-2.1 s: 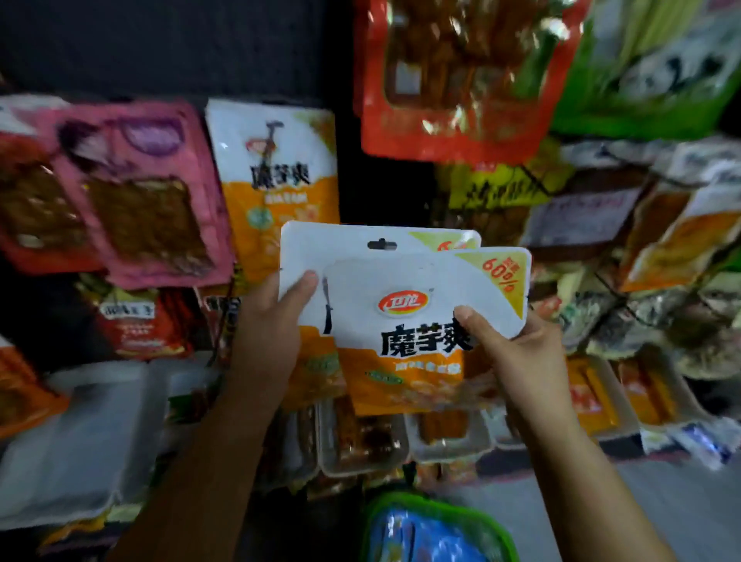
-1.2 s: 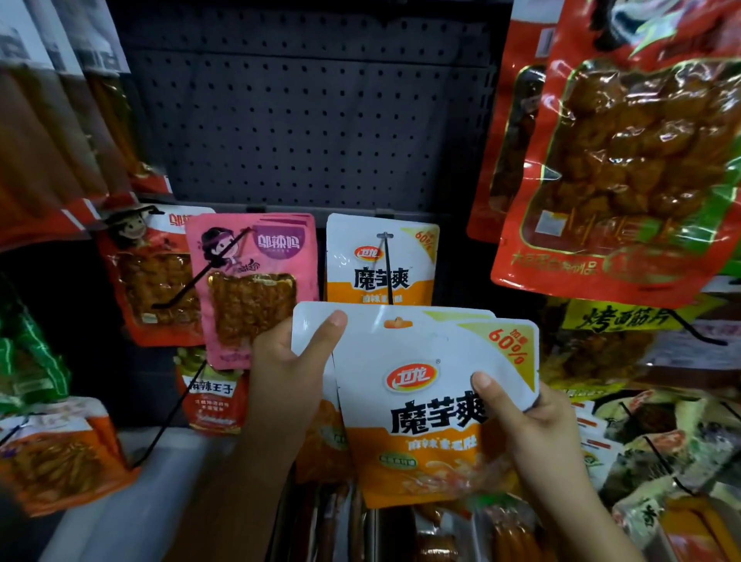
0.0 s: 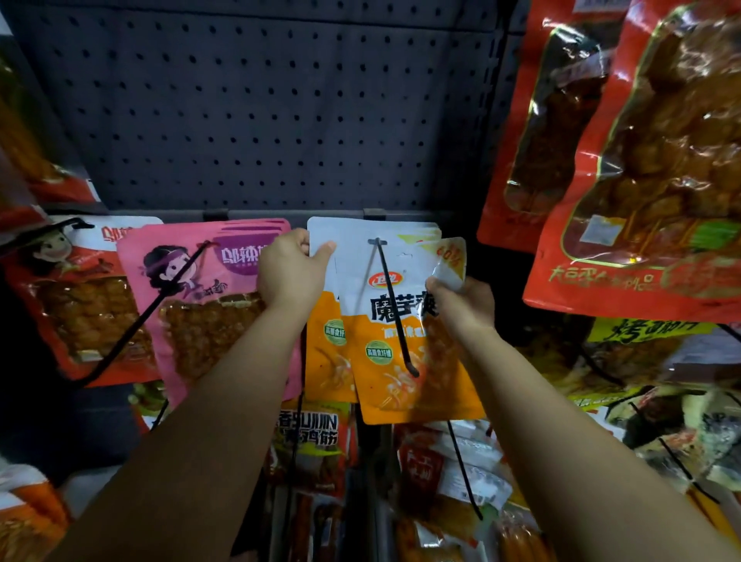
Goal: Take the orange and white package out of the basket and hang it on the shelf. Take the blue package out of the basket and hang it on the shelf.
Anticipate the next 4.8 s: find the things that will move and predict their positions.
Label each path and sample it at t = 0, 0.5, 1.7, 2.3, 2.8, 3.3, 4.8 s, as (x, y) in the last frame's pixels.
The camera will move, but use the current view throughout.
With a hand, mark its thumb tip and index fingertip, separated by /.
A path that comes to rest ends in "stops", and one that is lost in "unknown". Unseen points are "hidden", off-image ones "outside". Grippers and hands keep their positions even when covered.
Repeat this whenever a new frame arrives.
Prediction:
orange and white snack package: (343, 311) (368, 294) (368, 294) hidden hidden hidden hidden
orange and white snack package: (411, 330) (431, 405) (405, 554) (372, 329) (368, 318) (397, 345) (397, 345)
left hand: (327, 238)/(310, 261) (347, 287)/(307, 255) (340, 382)/(345, 361) (321, 270)/(307, 278) (323, 272)/(308, 264) (446, 446)/(456, 449) outside
right hand: (429, 276)/(432, 280) (462, 333)/(461, 325) (463, 360)/(453, 361) (431, 269)/(432, 284) (427, 276)/(437, 280) (511, 450)/(513, 449) outside

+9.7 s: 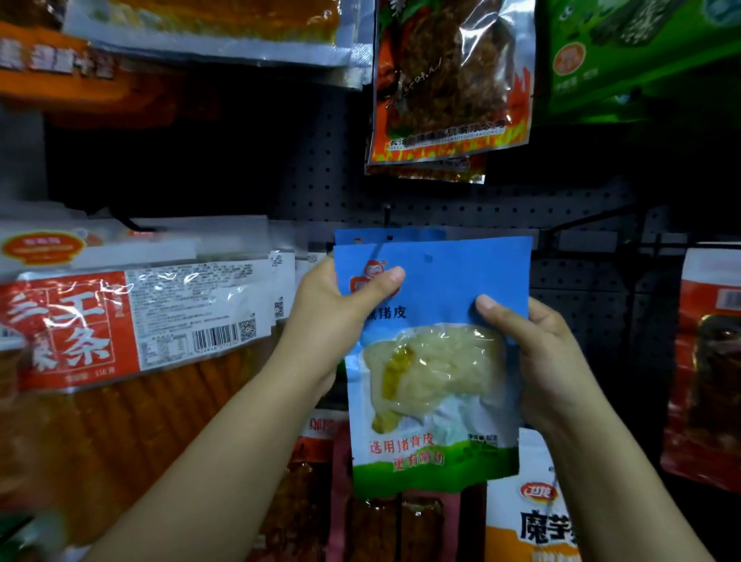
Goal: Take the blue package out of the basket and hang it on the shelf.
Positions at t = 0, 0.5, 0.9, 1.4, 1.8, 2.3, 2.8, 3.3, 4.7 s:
blue snack package: (433, 365) (385, 349) (384, 344) (381, 337) (382, 310) (387, 305) (390, 304) (379, 324) (379, 324)
left hand: (396, 270)/(386, 251) (335, 216)/(316, 213) (347, 207)/(331, 202) (363, 293)/(330, 258) (364, 278)/(335, 250) (370, 281)/(343, 277) (361, 336)/(334, 319) (414, 417)/(404, 380) outside
right hand: (471, 301)/(459, 290) (440, 212)/(429, 227) (433, 207)/(429, 228) (418, 231)/(417, 246) (432, 271)/(433, 294) (436, 266)/(439, 287) (416, 338)/(420, 358) (463, 425)/(472, 415) outside

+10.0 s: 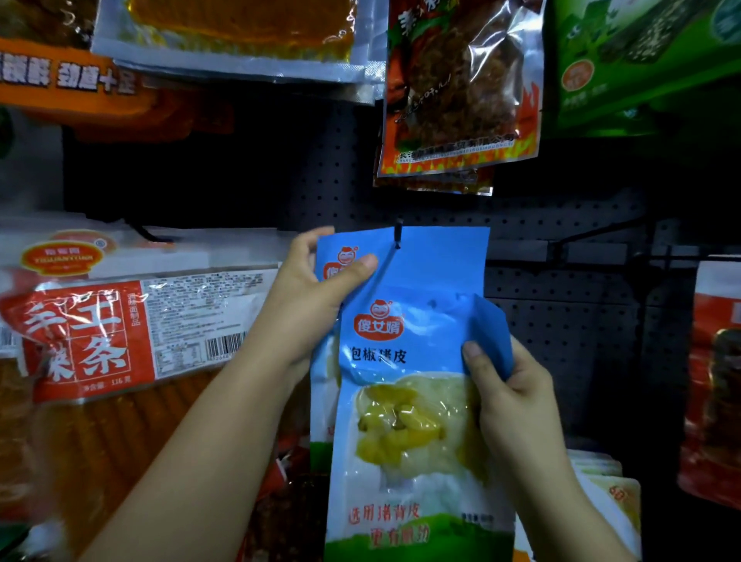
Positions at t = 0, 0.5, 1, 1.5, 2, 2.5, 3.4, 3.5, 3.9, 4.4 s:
blue snack package: (399, 280) (388, 281) (386, 282) (405, 257) hidden hidden hidden hidden hidden hidden
blue snack package: (419, 423) (414, 381) (419, 372) (429, 372) (409, 390) (389, 358) (393, 350) (394, 338) (394, 323) (396, 316)
left hand: (369, 256)/(343, 230) (377, 254)/(355, 253) (376, 261)/(343, 248) (407, 260)/(369, 245) (381, 247)/(364, 257) (360, 195)/(342, 207) (384, 294)/(332, 247) (391, 311)/(329, 255) (389, 309)/(332, 258) (385, 341)/(332, 304)
right hand: (466, 340)/(453, 334) (447, 314)/(441, 312) (444, 315)/(455, 323) (462, 305)/(463, 315) (496, 259)/(461, 279) (460, 205)/(441, 234) (438, 240)/(424, 262) (436, 239)/(429, 267) (436, 268)/(451, 276) (418, 338)/(434, 322)

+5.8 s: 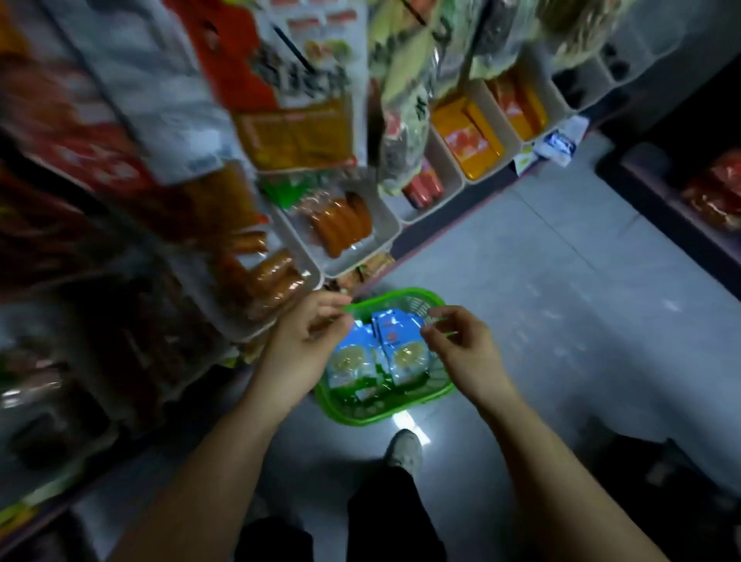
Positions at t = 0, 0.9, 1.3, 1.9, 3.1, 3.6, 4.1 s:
blue snack package: (351, 362) (358, 358) (358, 357) (366, 348) hidden hidden hidden
blue snack package: (405, 351) (405, 355) (401, 353) (428, 331) hidden hidden hidden
left hand: (348, 323)/(354, 308) (356, 355)/(341, 341) (359, 355)/(351, 348) (358, 339)/(358, 341) unknown
right hand: (419, 327)/(422, 316) (400, 354)/(417, 330) (399, 354)/(422, 340) (424, 332)/(431, 318) unknown

